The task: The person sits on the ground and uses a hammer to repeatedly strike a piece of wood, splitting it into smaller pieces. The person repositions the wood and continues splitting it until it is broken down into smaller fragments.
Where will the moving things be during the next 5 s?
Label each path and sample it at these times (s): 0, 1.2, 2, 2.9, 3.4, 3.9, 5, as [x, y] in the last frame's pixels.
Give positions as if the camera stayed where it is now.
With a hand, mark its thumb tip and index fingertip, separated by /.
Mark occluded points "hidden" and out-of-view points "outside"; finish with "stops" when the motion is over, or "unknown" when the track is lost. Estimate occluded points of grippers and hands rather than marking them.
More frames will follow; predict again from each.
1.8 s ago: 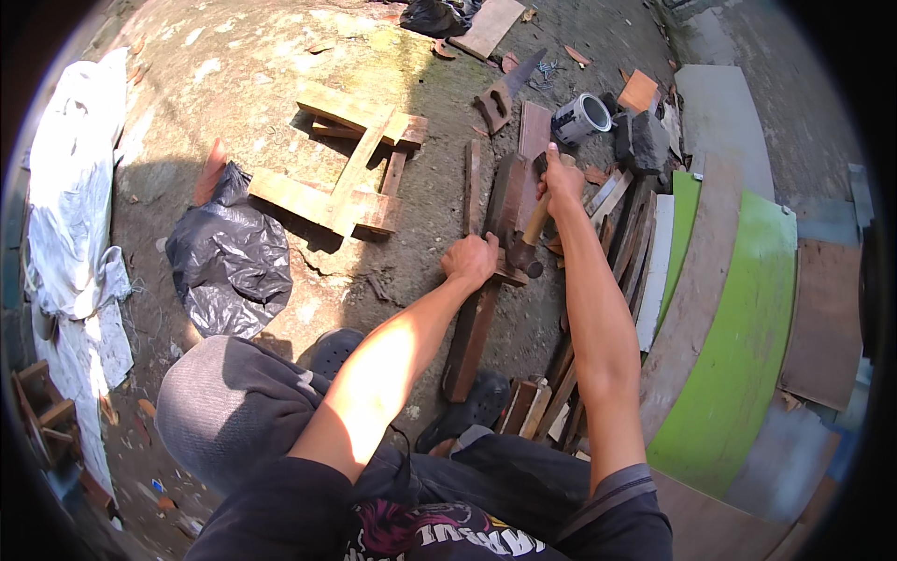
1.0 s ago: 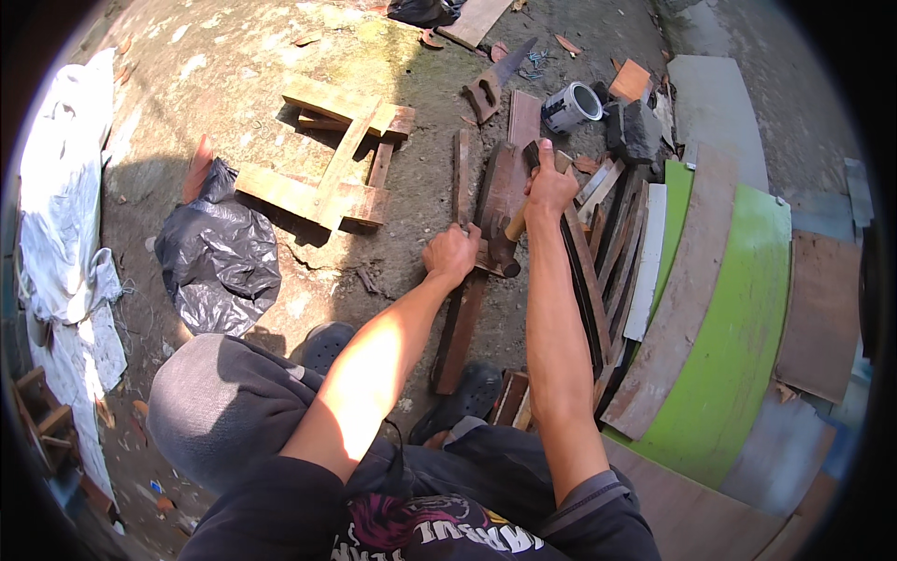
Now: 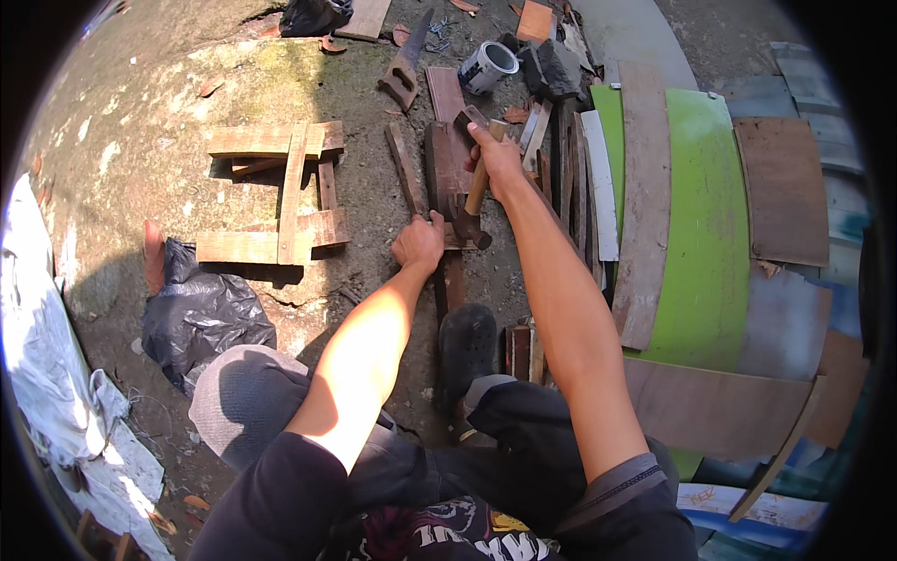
claw hammer with wooden handle: [474, 199] [478, 181] [478, 184] [469, 185] [467, 191] [512, 289] [467, 148]
wide reddish-brown wooden beam: [447, 252] [433, 233] stops
long dark wooden beam: hidden [533, 197] [558, 184] [520, 149] [502, 160] [488, 188] [534, 241]
left hand: [435, 214]/[420, 229] [500, 180]/[482, 191] [490, 182]/[481, 193] [481, 187]/[472, 196] [480, 196]/[472, 206] [523, 283]/[515, 278] [486, 126]/[462, 135]
right hand: [471, 125]/[476, 140] [528, 219]/[544, 183] [549, 199]/[566, 183] [539, 173]/[539, 146] [530, 167]/[524, 141] [532, 194]/[521, 162] [532, 223]/[538, 207]

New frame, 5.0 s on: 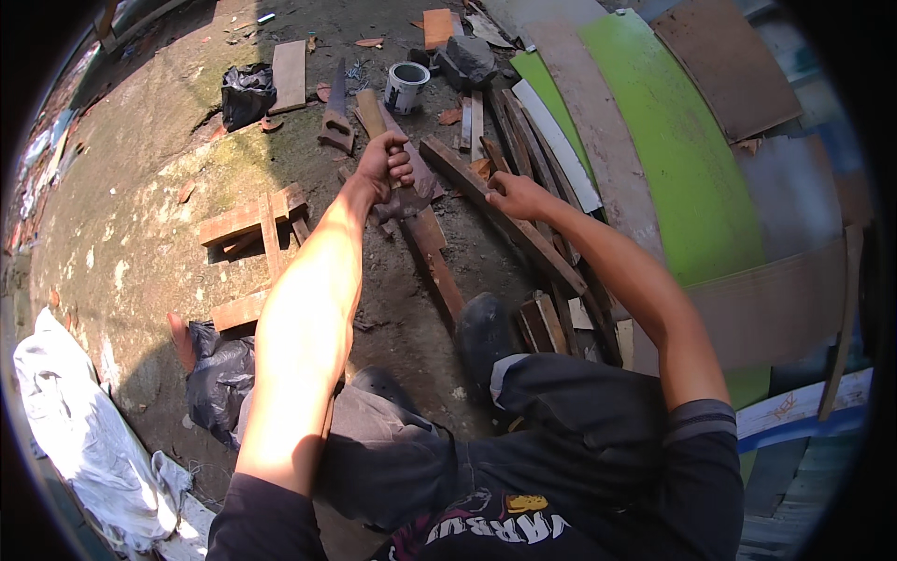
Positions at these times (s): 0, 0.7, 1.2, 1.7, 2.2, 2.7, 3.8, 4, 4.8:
claw hammer with wooden handle: [384, 158] [360, 165] [357, 232] [383, 258] [375, 256] [374, 255] stops
wide reddish-brown wooden beam: [428, 252] [428, 252] [428, 252] [428, 252] [426, 252] [440, 247] [424, 242] [416, 247] [281, 251]
small wooden block: [429, 229] [429, 229] [432, 217] [474, 228] stops
left hand: [405, 134]/[388, 151] [362, 138]/[351, 149] [352, 218]/[348, 232] [384, 249]/[375, 267] [382, 247]/[366, 256] [379, 226]/[361, 230] [394, 178]/[392, 195] [389, 182]/[393, 194] [244, 196]/[248, 201]
right hand: [491, 200]/[493, 184] [460, 204]/[458, 190] [412, 224]/[413, 198] [457, 218]/[463, 207] [421, 261]/[441, 238] [451, 222]/[433, 246] [421, 197]/[409, 210] [408, 202]/[396, 221] [400, 260]/[392, 246]

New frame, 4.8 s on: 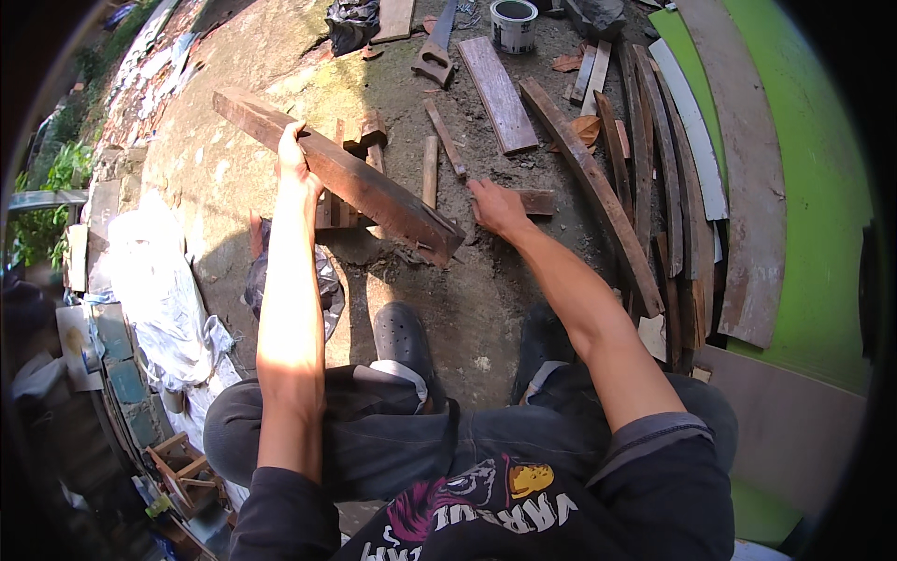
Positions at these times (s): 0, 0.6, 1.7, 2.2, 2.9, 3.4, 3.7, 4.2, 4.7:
claw hammer with wooden handle: [429, 182] [455, 193] [519, 213] [555, 189] [485, 185] [474, 207] [465, 222] [470, 206] [471, 194]
wide reddish-brown wooden beam: [341, 171] [305, 222] [408, 127] [374, 157] [349, 122] [339, 127] [339, 122] [332, 124] [331, 118]
left hand: [303, 121]/[313, 124] [274, 165]/[278, 173] [341, 110]/[349, 118] [311, 116]/[328, 115] [350, 91]/[338, 97] [345, 93]/[348, 104] [336, 89]/[337, 99] [335, 103]/[337, 115] [340, 100]/[341, 118]
right hand: [476, 204]/[473, 188] [457, 212]/[453, 202] [521, 223]/[526, 214] [544, 192]/[559, 188] [482, 195]/[494, 180] [469, 215]/[478, 200] [467, 232]/[476, 216] [455, 213]/[466, 189] [458, 206]/[471, 187]

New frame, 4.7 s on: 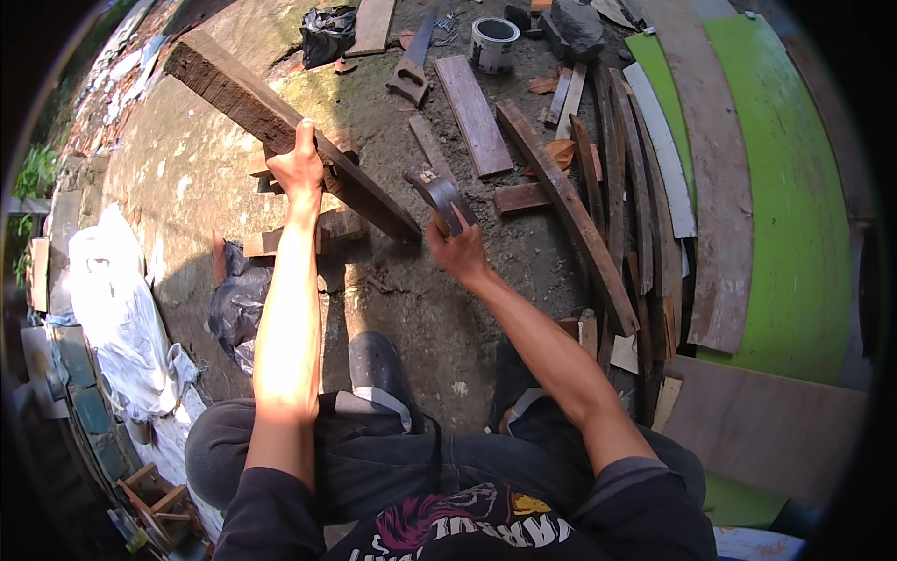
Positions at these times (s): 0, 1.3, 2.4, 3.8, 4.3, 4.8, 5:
claw hammer with wooden handle: [450, 224] [443, 209] [442, 188] [412, 180] [426, 208] [459, 198] [462, 219]
wide reddish-brown wooden beam: [301, 140] [306, 135] [339, 116] [272, 212] [273, 210] [271, 231] [264, 265]
left hand: [309, 120]/[309, 140] [320, 118]/[318, 122] [375, 133]/[360, 114] [295, 222]/[289, 183] [309, 221]/[291, 185] [273, 244]/[259, 208] [224, 276]/[231, 251]
right hand: [429, 233]/[440, 213] [435, 221]/[447, 206] [433, 204]/[441, 180] [416, 205]/[421, 188] [427, 222]/[431, 206] [445, 196]/[448, 198] [443, 211]/[452, 217]

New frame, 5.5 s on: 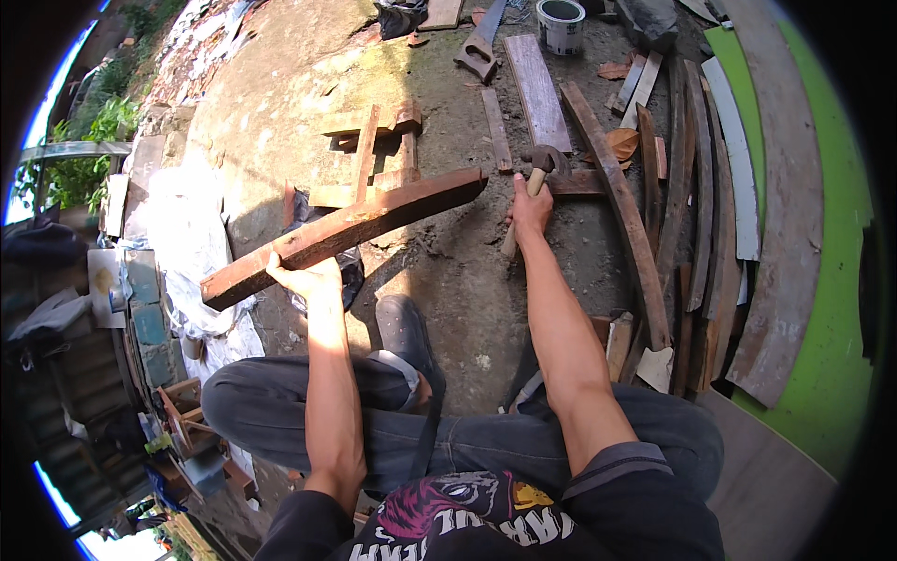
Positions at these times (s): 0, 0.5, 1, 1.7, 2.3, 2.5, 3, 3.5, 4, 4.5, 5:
claw hammer with wooden handle: [528, 196] [558, 205] [550, 211] [578, 233] [517, 140] [472, 88] [500, 102] [497, 147] [557, 220] [522, 246] [521, 231]
wide reddish-brown wooden beam: [350, 229] [418, 227] [409, 223] [429, 241] [423, 241] [428, 240] [428, 242] [426, 238] [427, 237] [427, 235] [429, 227]
left hand: [274, 249]/[287, 212] [361, 258]/[376, 253] [455, 202]/[427, 176] [473, 212]/[461, 186] [470, 206]/[460, 174] [471, 210]/[462, 181] [475, 212]/[467, 184] [472, 211]/[464, 182] [473, 211]/[466, 184] [470, 213]/[464, 179] [465, 214]/[457, 177]
right hand: [517, 174]/[522, 188] [547, 181]/[548, 192] [541, 189]/[543, 203] [561, 211]/[567, 225] [495, 146]/[513, 141] [452, 105]/[470, 96] [491, 120]/[507, 109] [484, 155]/[494, 139] [562, 231]/[566, 219] [505, 256]/[527, 243] [515, 237]/[526, 221]

